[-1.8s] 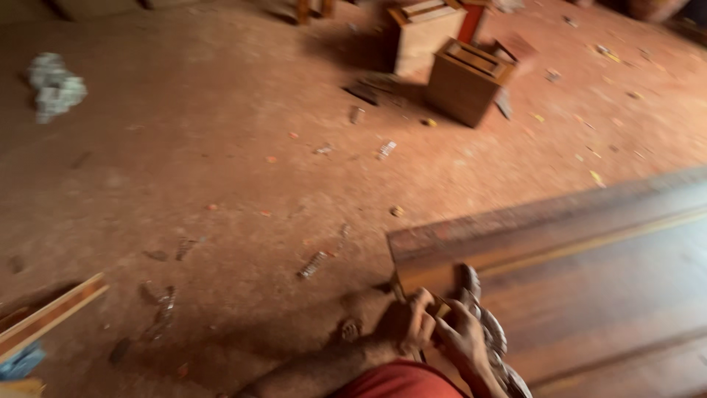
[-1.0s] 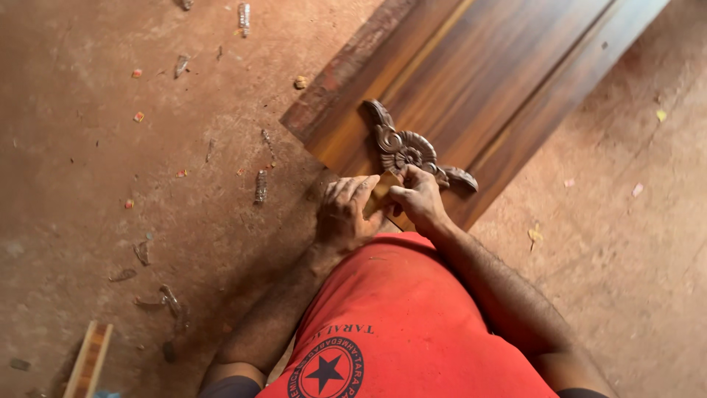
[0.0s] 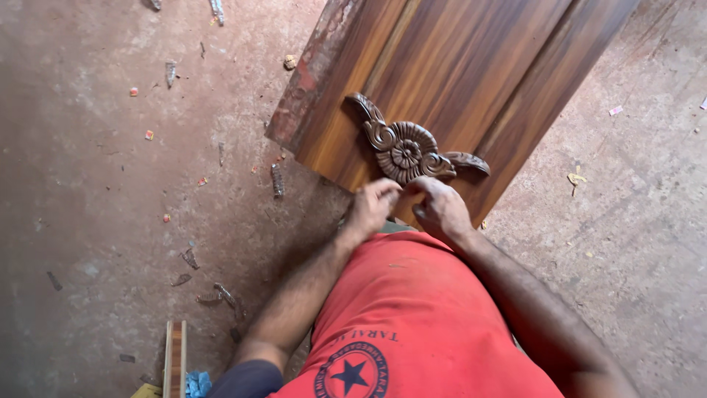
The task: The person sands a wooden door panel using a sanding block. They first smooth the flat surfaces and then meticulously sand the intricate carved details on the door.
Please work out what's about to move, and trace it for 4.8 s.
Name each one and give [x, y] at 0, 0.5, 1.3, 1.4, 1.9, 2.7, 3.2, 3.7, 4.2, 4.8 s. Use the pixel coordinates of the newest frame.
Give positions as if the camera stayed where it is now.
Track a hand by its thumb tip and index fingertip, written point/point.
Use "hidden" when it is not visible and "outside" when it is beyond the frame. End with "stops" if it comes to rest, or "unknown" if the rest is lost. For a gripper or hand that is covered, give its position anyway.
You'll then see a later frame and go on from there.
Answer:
small folded yellow sandpaper: [404, 195] [339, 96] [341, 95] [354, 96] [359, 91] [387, 109] [368, 111] [340, 102] [336, 99] [352, 104]
left hand: [393, 190]/[396, 187] [349, 86]/[341, 99] [353, 90]/[344, 100] [364, 92]/[355, 100] [372, 99]/[364, 98] [384, 111]/[383, 108] [368, 114]/[368, 108] [347, 90]/[341, 92] [340, 86]/[335, 93] [362, 105]/[355, 105]
right hand: [419, 206]/[413, 193] [445, 220]/[456, 188] [461, 214]/[475, 184] [461, 214]/[475, 186] [456, 217]/[472, 188] [454, 215]/[469, 185] [461, 220]/[476, 191] stops

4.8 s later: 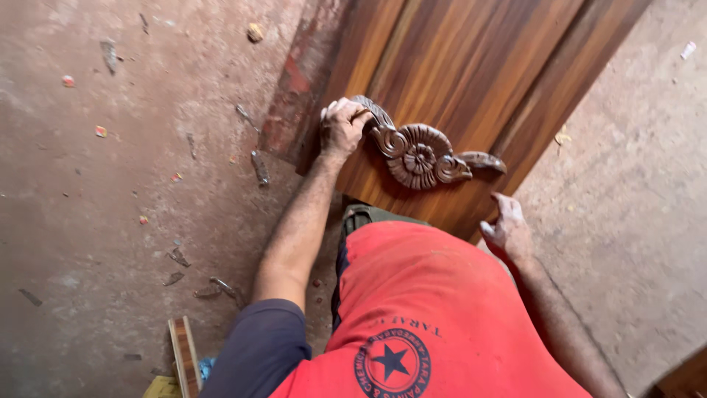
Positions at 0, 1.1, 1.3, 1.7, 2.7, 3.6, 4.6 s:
small folded yellow sandpaper: [360, 114] [372, 120] [378, 119] [333, 103] hidden hidden hidden
left hand: [371, 114]/[363, 114] [380, 119]/[374, 117] [382, 120]/[381, 116] [337, 111]/[336, 108] [358, 104]/[365, 101] [367, 115]/[380, 115] [375, 100]/[371, 98]

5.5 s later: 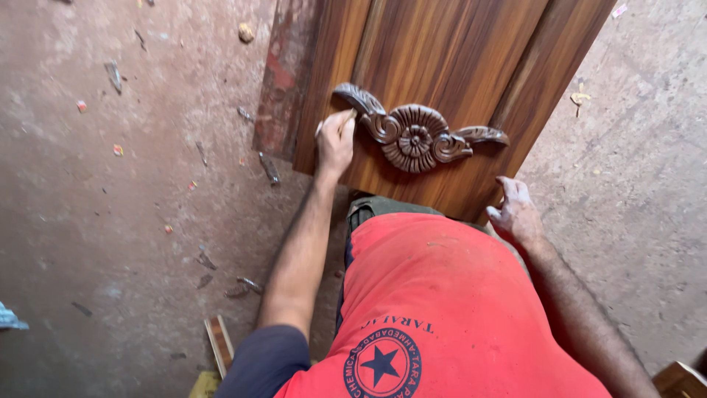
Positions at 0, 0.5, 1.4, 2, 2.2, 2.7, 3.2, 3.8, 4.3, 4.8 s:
small folded yellow sandpaper: [349, 118] [362, 122] [384, 151] [388, 152] [389, 152] [393, 152] [375, 155] [400, 134] hidden hidden
left hand: [353, 121]/[355, 114] [358, 125]/[358, 116] [385, 157]/[382, 146] [385, 135]/[378, 118] [385, 134]/[378, 114] [405, 160]/[400, 139] [377, 163]/[375, 174] [405, 132]/[394, 140] [399, 139]/[391, 146] [380, 144]/[373, 144]
right hand: [490, 208]/[499, 179] [518, 211]/[522, 180] [570, 201]/[568, 169] [577, 203]/[574, 172] [573, 197]/[571, 168] [581, 200]/[580, 170] [573, 200]/[574, 171] [583, 202]/[588, 174] stops

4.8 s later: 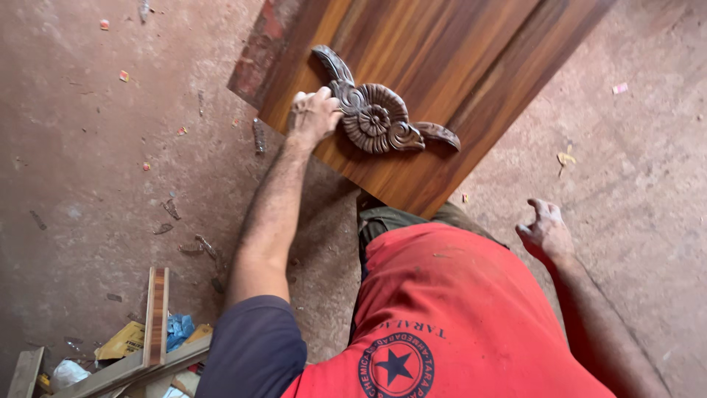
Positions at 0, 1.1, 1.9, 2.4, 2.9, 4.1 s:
left hand: [340, 110]/[334, 108] [343, 89]/[337, 95] [341, 95]/[340, 99] [348, 93]/[349, 93] [343, 89]/[344, 91] [348, 94]/[346, 99]

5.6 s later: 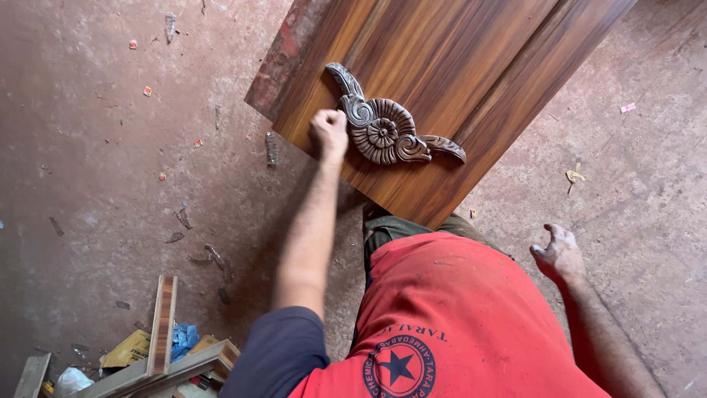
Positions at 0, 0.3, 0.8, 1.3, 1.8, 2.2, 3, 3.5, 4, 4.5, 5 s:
small folded yellow sandpaper: hidden [339, 118] [338, 117] [336, 115] [334, 113] hidden hidden [354, 131] [423, 163] [383, 172] [385, 147]
left hand: [339, 111]/[338, 118] [343, 113]/[343, 119] [344, 105]/[344, 113] [350, 97]/[352, 103] [341, 111]/[326, 104] [350, 134]/[351, 132] [364, 138]/[367, 137] [363, 129]/[353, 132] [404, 149]/[399, 156] [386, 175]/[381, 165] [397, 143]/[390, 149]
right hand: [533, 247]/[549, 225] [534, 246]/[549, 223] [535, 246]/[551, 223] [533, 236]/[547, 213] [539, 252]/[556, 231] [531, 242]/[545, 221] [534, 240]/[548, 218] [536, 237]/[549, 216] [539, 237]/[552, 214] [530, 231]/[541, 208] [527, 224]/[539, 200]

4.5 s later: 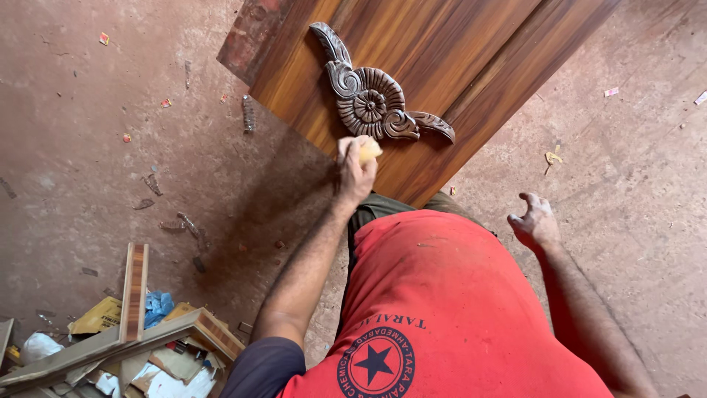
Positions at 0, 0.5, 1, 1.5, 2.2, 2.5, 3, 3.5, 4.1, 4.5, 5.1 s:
small folded yellow sandpaper: [369, 149] [373, 122] [367, 130] [381, 131] [369, 121] [325, 128] [352, 140] [340, 121] [375, 132] [364, 136] [334, 172]
left hand: [372, 153]/[367, 142] [385, 118]/[378, 124] [381, 139]/[369, 141] [375, 147]/[369, 128] [364, 117]/[365, 126] [317, 159]/[324, 154] [225, 213]/[222, 211] [249, 203]/[248, 198] [234, 201]/[232, 195] [264, 178]/[267, 170] [342, 183]/[341, 176]
right hand: [511, 216]/[523, 193] [509, 209]/[522, 186] [516, 218]/[529, 198] [500, 234]/[518, 218] [362, 178]/[373, 140] [338, 147]/[330, 121] [350, 160]/[353, 140] [354, 145]/[344, 122] [386, 144]/[363, 129] [375, 149]/[354, 142] [321, 172]/[325, 139]

